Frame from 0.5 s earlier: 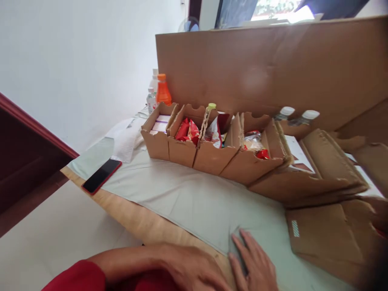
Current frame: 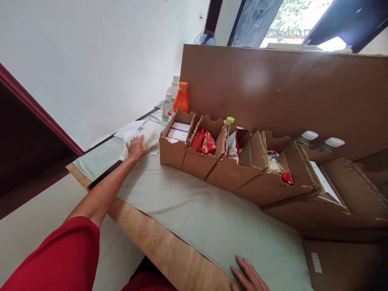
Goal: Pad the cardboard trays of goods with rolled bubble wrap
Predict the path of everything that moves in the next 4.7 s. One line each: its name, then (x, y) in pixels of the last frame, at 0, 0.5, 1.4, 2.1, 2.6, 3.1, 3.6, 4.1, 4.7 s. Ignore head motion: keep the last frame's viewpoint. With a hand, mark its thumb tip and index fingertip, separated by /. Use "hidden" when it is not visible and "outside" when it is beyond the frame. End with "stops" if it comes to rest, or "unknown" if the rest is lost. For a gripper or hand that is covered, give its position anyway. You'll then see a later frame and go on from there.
bubble wrap sheet: (138, 141) (142, 181) (225, 249) (227, 244) (229, 243) (231, 250) (230, 249) (229, 257) (226, 280)
left hand: (148, 145)/(144, 135) (141, 171)/(150, 163) (217, 279)/(209, 255) (212, 257)/(216, 237) (210, 252)/(215, 234) (213, 275)/(227, 263) (217, 252)/(224, 242) (221, 253)/(227, 249) outside/(246, 289)

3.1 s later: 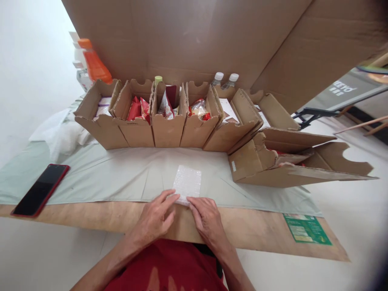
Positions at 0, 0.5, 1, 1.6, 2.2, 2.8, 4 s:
cardboard tray of red and pink snack packets: (290, 162) (290, 162) (290, 162) (290, 162) (290, 162) (301, 170) (254, 186)
bubble wrap sheet: (187, 186) (187, 185) (188, 190) (190, 205) (371, 210) (290, 161) (244, 194)
left hand: (170, 208)/(179, 195) (174, 193)/(178, 183) (176, 191)/(180, 187) (187, 209)/(192, 202) (266, 188)/(288, 170) (279, 174)/(287, 178) (224, 206)/(212, 177)
right hand: (192, 204)/(184, 199) (194, 204)/(188, 198) (194, 206)/(190, 197) (200, 212)/(199, 195) (374, 216)/(377, 207) (291, 165)/(289, 167) (286, 208)/(296, 193)

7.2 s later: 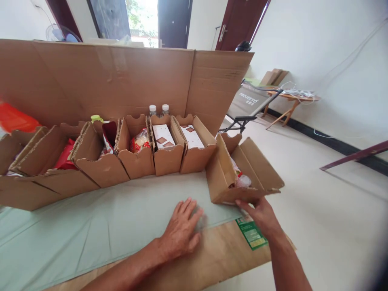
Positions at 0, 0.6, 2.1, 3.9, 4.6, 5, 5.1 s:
cardboard tray of red and pink snack packets: (239, 172) (223, 143) (213, 141) stops
bubble wrap sheet: (243, 182) (222, 148) hidden hidden hidden hidden hidden
cardboard tray with white carton: (195, 144) (195, 144) (216, 209) (149, 174) stops
bubble wrap sheet: outside outside outside outside (117, 265) (122, 247) (118, 247)
left hand: (195, 238)/(204, 213) (191, 255)/(196, 228) (174, 232)/(168, 196) outside (84, 268)/(94, 232) (74, 249)/(80, 229) (81, 255)/(93, 239)
right hand: (236, 199)/(241, 191) (223, 161)/(224, 157) (218, 231)/(227, 220) (131, 263)/(139, 232) (147, 253)/(151, 249) (170, 232)/(181, 213) (156, 237)/(155, 219)

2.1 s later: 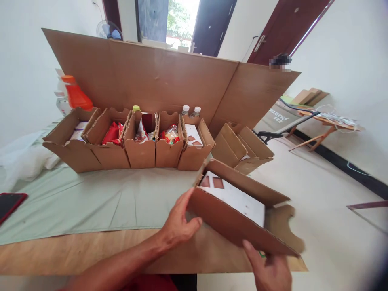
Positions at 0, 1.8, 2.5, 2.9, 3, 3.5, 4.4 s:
cardboard tray with white carton: (239, 209) (181, 165) stops
bubble wrap sheet: (24, 164) (35, 227) (153, 229) (153, 218) (153, 216) (159, 218) (125, 227)
left hand: (198, 218)/(194, 188) (28, 215)/(53, 212) (125, 225)/(127, 202) (116, 210)/(120, 197) (123, 215)/(131, 206) (133, 213)/(137, 212) (119, 187)/(127, 175)
right hand: (238, 228)/(245, 223) (159, 233)/(162, 212) (177, 227)/(177, 226) (191, 218)/(202, 206) (179, 219)/(180, 204) (201, 225)/(202, 215) (142, 255)/(144, 223)

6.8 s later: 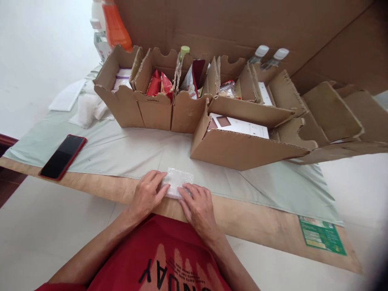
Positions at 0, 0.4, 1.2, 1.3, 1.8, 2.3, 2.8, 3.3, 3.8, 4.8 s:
cardboard tray with white carton: (244, 136) (244, 136) (244, 136) (244, 136) (244, 136) (244, 136) (256, 155) (265, 156) (246, 175) (301, 213)
bubble wrap sheet: (178, 184) (176, 191) (341, 121) (314, 131) (283, 136) (281, 136) (298, 157) (319, 162) (287, 185) (321, 242)
left hand: (164, 183)/(167, 177) (174, 195)/(178, 190) (183, 191)/(189, 183) (184, 192)/(191, 186) (184, 192)/(191, 186) (186, 176)/(189, 160) (218, 173)/(209, 145) (211, 172)/(196, 136) (205, 178)/(199, 150) (250, 202)/(239, 168)
right hand: (184, 197)/(179, 190) (185, 203)/(182, 194) (367, 131)/(371, 125) (337, 131)/(341, 131) (290, 131)/(286, 134) (343, 147)/(337, 144) (275, 178)/(273, 168) (279, 184)/(281, 170) (261, 208)/(271, 192) (281, 243)/(285, 234)

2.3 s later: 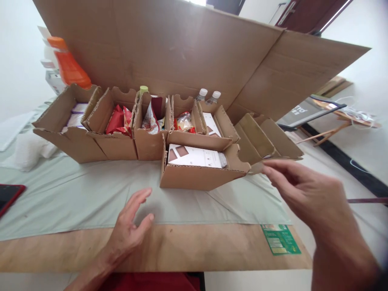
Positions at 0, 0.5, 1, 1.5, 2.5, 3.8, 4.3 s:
cardboard tray with white carton: (200, 163) (209, 178) (211, 185) (203, 202) (255, 224) (265, 185) (264, 174)
bubble wrap sheet: (222, 160) (236, 177) (243, 186) (232, 206) (272, 248) (273, 210) (265, 197)
left hand: (150, 211)/(152, 192) (179, 202)/(169, 173) (167, 209)/(151, 170) (167, 212)/(160, 181) (215, 223)/(202, 189) (235, 221)/(229, 188) (235, 212)/(231, 182)
right hand: (258, 168)/(256, 164) (225, 198)/(225, 187) (225, 208)/(227, 191) (219, 233)/(226, 211) (248, 258)/(250, 246) (248, 219)/(255, 215) (248, 205)/(251, 201)

